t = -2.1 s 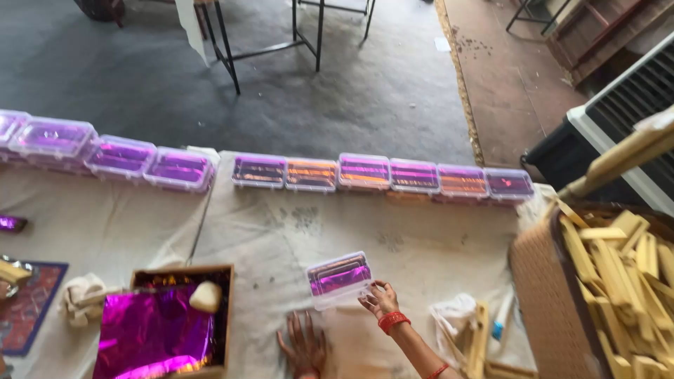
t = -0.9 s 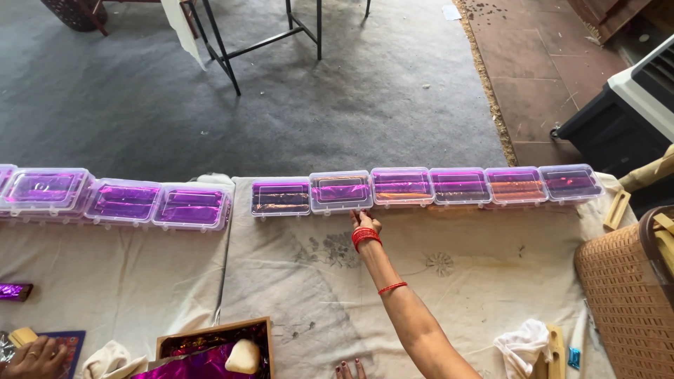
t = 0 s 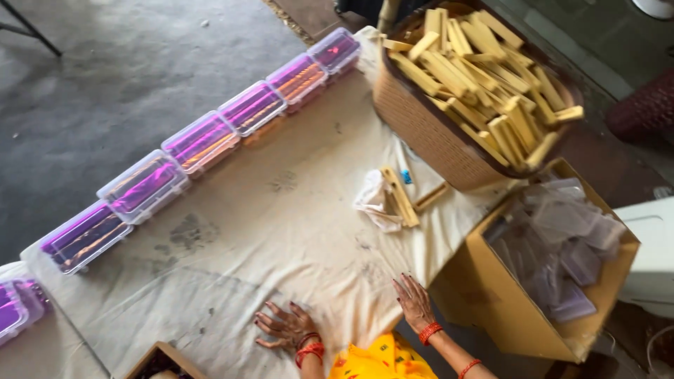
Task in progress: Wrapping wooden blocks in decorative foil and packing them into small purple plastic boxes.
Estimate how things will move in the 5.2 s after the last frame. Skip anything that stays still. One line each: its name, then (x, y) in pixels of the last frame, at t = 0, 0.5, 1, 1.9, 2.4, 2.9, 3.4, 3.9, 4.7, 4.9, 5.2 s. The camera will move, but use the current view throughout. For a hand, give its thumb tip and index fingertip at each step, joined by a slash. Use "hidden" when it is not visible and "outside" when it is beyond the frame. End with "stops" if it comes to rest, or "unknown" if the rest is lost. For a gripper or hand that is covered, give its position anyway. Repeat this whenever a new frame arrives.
slotted wooden block: (400, 197) (400, 197) (400, 197) (416, 181) (377, 278) (366, 289) (383, 276) (401, 281) (381, 278) (401, 283) (383, 279)
slotted wooden block: hidden hidden hidden (438, 180) (414, 289) (442, 276) stops
white wiping cloth: (376, 200) (376, 200) (376, 200) (376, 200) (376, 200) (393, 200) (404, 244) (403, 248) (420, 314) (384, 248) (413, 322)
left hand: (291, 304)/(267, 302) (293, 326)/(270, 321) (315, 366)/(302, 368) (373, 289)/(369, 284) (335, 275)/(344, 262) (333, 285)/(344, 268) (353, 270)/(351, 253) (366, 265)/(369, 252) (352, 272)/(346, 252) (368, 269)/(367, 250) (342, 280)/(352, 256)
right hand: (398, 297)/(392, 278) (405, 276)/(399, 271) (420, 231)/(412, 230) (409, 196)/(411, 194) (378, 288)/(373, 292) (375, 224)/(375, 203) (401, 235)/(395, 228) (386, 247)/(377, 237) (402, 311)/(393, 315) (372, 245)/(365, 234) (398, 315)/(390, 308)

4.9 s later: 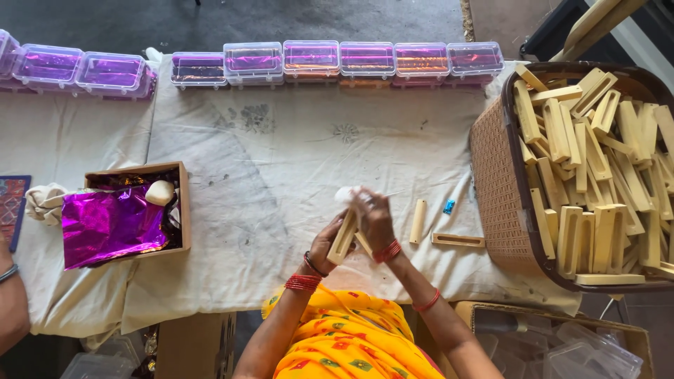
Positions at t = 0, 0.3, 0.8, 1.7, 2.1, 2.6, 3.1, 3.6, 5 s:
slotted wooden block: (343, 236) (333, 220) (345, 222) (337, 213) (329, 207) (342, 226) (350, 220) (344, 214) (355, 206)
white wiping cloth: (350, 197) (315, 246) (350, 204) (326, 224) (328, 224) (342, 192) (355, 179) (355, 182) (370, 176)
left hand: (338, 220)/(351, 210) (313, 209)/(336, 203) (339, 217)/(350, 212) (333, 216)/(332, 199) (327, 212)/(326, 197) (335, 217)/(342, 203) (337, 218)/(351, 203) (337, 222)/(343, 203) (351, 224)/(346, 200)
right hand: (354, 205)/(355, 190) (325, 260)/(319, 242) (359, 213)/(357, 201) (335, 234)/(334, 219) (335, 246)/(327, 234) (351, 218)/(355, 202) (363, 199)/(360, 178) (359, 202)/(353, 183) (374, 189)/(377, 167)

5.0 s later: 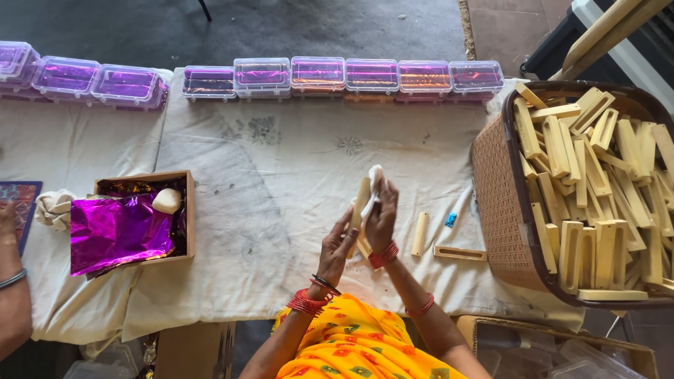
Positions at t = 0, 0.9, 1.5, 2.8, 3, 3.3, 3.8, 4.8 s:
slotted wooden block: (358, 214) (328, 204) (320, 207) (332, 213) (347, 232) (321, 214) (328, 225) (326, 222)
white wiping cloth: (374, 184) (333, 228) (326, 236) (326, 225) (355, 191) (324, 242) (338, 214) (341, 208)
left hand: (354, 232)/(349, 208) (307, 216)/(327, 198) (320, 219)/(320, 197) (322, 222)/(327, 208) (342, 235)/(349, 223) (310, 219)/(314, 202) (324, 221)/(326, 203) (322, 216)/(326, 200)
right hand: (377, 197)/(380, 176) (334, 245)/(330, 227) (333, 255)/(326, 236) (335, 243)/(329, 225) (362, 211)/(359, 188) (332, 257)/(326, 237) (341, 229)/(336, 213) (342, 221)/(335, 208)

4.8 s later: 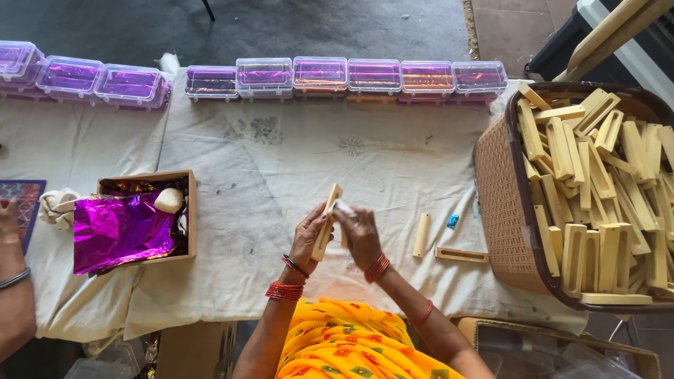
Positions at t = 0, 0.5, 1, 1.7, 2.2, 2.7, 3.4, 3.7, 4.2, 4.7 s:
slotted wooden block: (326, 223) (323, 225) (321, 226) (327, 226) (329, 216) (345, 236) (347, 230) (324, 219) (325, 210) (352, 248)
white wiping cloth: (341, 208) (346, 203) (357, 208) (321, 244) (324, 230) (352, 198) (353, 198) (333, 243) (328, 242) (353, 208)
left hand: (323, 216)/(326, 201) (321, 218)/(324, 204) (320, 220)/(323, 205) (315, 219)/(323, 206) (322, 222)/(323, 203) (341, 233)/(341, 212) (339, 231)/(340, 215) (319, 219)/(316, 201) (326, 225)/(319, 204) (347, 240)/(352, 228)
right hand: (343, 222)/(335, 209) (349, 209)/(336, 197) (345, 219)/(330, 210) (326, 253)/(316, 237) (327, 248)/(323, 231) (357, 214)/(356, 190) (359, 203)/(359, 183) (340, 255)/(332, 233) (334, 248)/(330, 226) (365, 206)/(366, 187)

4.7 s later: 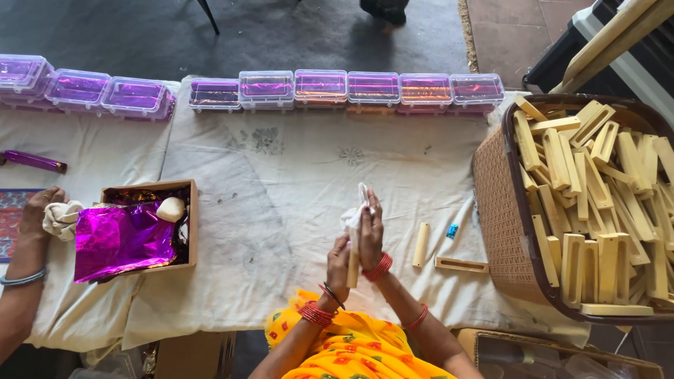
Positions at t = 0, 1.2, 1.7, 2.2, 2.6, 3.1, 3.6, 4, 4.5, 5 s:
slotted wooden block: (354, 253) (357, 244) (359, 244) (325, 236) (338, 233) (316, 226) (345, 237) (339, 226) (318, 223) (321, 233)
white wiping cloth: (355, 213) (357, 228) (349, 235) (361, 229) (332, 235) (324, 256) (345, 212) (344, 224) (328, 239) (326, 249)
left hand: (349, 244)/(354, 232) (352, 252)/(353, 240) (351, 256)/(353, 242) (316, 224)/(333, 218) (328, 236)/(337, 218) (314, 226)/(310, 207) (338, 228)/(339, 212) (334, 229)/(334, 211) (314, 222)/(316, 202) (312, 236)/(320, 222)
right hand: (367, 210)/(368, 191) (367, 216)/(351, 214) (359, 225)/(349, 219) (378, 222)/(363, 207) (338, 250)/(345, 221) (329, 269)/(328, 243) (351, 230)/(343, 212) (347, 231)/(353, 206) (332, 278)/(325, 255) (332, 267)/(322, 255)

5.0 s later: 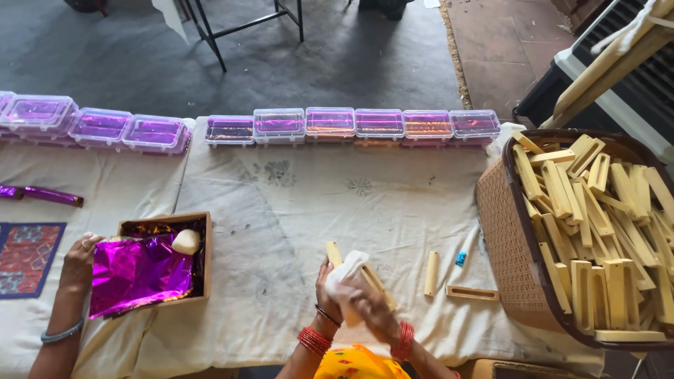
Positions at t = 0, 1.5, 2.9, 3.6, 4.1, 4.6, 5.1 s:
slotted wooden block: (337, 263) (324, 265) (369, 274) (358, 273) (358, 269) (340, 239) (338, 235)
white wiping cloth: (347, 279) (327, 264) (375, 235) (362, 242) (363, 234) (343, 271) (340, 278)
left hand: (329, 266)/(335, 252) (317, 257)/(329, 249) (361, 264)/(363, 249) (350, 260)/(360, 249) (351, 255)/(363, 247) (332, 243)/(328, 223) (341, 245)/(330, 226)
right hand: (353, 298)/(342, 286) (338, 296)/(333, 294) (382, 234)/(384, 217) (366, 229)/(371, 212) (366, 232)/(374, 211) (350, 278)/(350, 260) (348, 274)/(345, 255)

